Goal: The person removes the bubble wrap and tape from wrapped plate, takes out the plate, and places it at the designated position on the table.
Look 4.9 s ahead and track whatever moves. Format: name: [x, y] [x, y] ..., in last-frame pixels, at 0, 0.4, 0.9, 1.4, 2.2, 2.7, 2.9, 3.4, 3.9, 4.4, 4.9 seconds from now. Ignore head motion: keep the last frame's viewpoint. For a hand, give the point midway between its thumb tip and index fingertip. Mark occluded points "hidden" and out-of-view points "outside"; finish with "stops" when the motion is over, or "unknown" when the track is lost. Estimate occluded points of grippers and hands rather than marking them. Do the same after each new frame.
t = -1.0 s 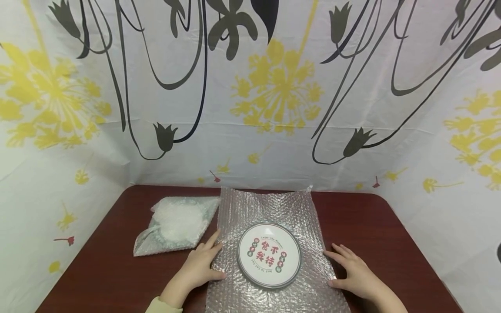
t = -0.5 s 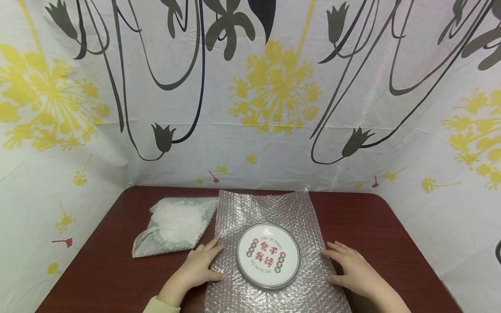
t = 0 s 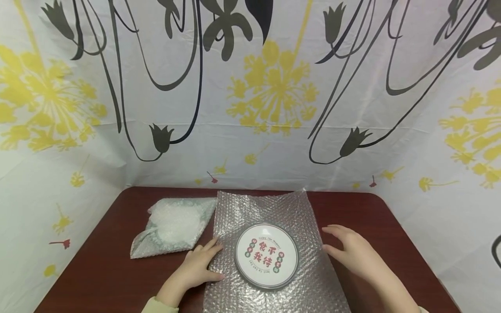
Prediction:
white plate with red characters: [266, 256] [266, 256] [266, 256] [266, 256] [266, 257] [267, 256] [267, 256] [270, 256] [278, 251] [289, 243] [302, 233]
right hand: [327, 238] [314, 225] [306, 231] [302, 243] [299, 250] [299, 251] [299, 253] [303, 254] [311, 251] [320, 250] [332, 246]

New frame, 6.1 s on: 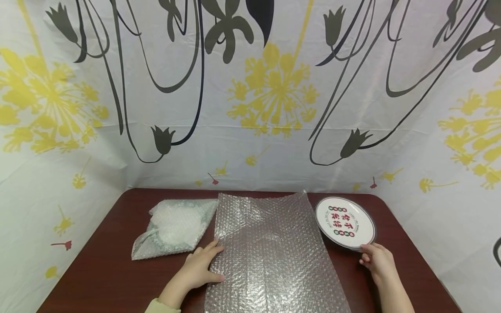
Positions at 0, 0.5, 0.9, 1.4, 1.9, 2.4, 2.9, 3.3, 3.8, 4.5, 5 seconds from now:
white plate with red characters: [345, 223] [356, 225] stops
right hand: [366, 245] [373, 247] [377, 247] [376, 247] [374, 249] [373, 248] [373, 252] [373, 251] [363, 236] [351, 218] [329, 206]

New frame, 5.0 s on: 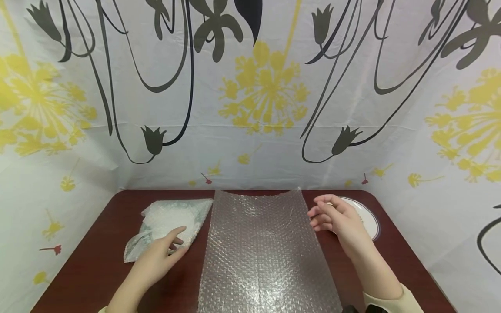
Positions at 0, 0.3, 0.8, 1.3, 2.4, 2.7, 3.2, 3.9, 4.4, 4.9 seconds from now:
left hand: [192, 237] [178, 231] [155, 224] [139, 222] [129, 220] [131, 219] [134, 219] [138, 220] [142, 226] [143, 231]
right hand: [320, 202] [296, 204] [263, 217] [243, 214] [216, 224] [211, 225] [209, 225] [204, 228] stops

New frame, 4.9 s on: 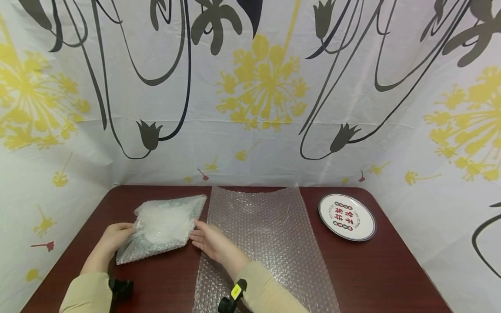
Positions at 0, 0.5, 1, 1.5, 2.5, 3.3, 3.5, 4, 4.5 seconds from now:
bubble-wrapped plate: [162, 227] [159, 229] [157, 228] [157, 225] [170, 224] [190, 227] [196, 227] [215, 229] [230, 230]
left hand: [139, 227] [135, 230] [131, 228] [130, 224] [142, 224] [162, 227] [168, 227] [187, 232] [202, 232]
right hand: [199, 224] [198, 225] [196, 224] [198, 223] [208, 223] [227, 227] [233, 227] [254, 227] [269, 228]

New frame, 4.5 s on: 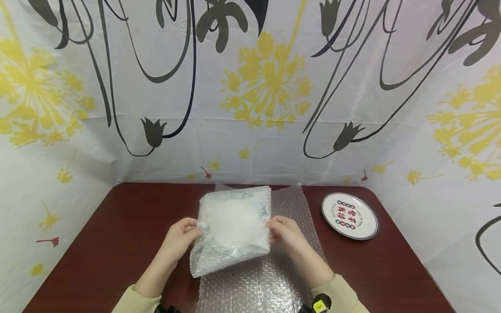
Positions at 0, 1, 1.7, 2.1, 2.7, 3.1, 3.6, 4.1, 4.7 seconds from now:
bubble-wrapped plate: [233, 228] [259, 233] [258, 237] stops
left hand: [206, 229] [233, 235] stops
right hand: [272, 226] [295, 233] [292, 237] [292, 237] [291, 238] [291, 237] [292, 239] [294, 234] [268, 246]

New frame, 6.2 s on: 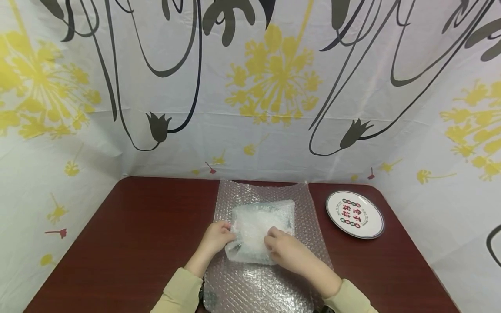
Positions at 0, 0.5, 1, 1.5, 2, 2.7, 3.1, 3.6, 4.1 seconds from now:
left hand: [238, 233] [238, 233] [238, 233] [238, 232] [238, 233] [238, 228] [241, 225] [244, 225] [246, 224]
right hand: [274, 253] [276, 254] [275, 255] [273, 253] [279, 244] [278, 232] [280, 226] [282, 222] [290, 224]

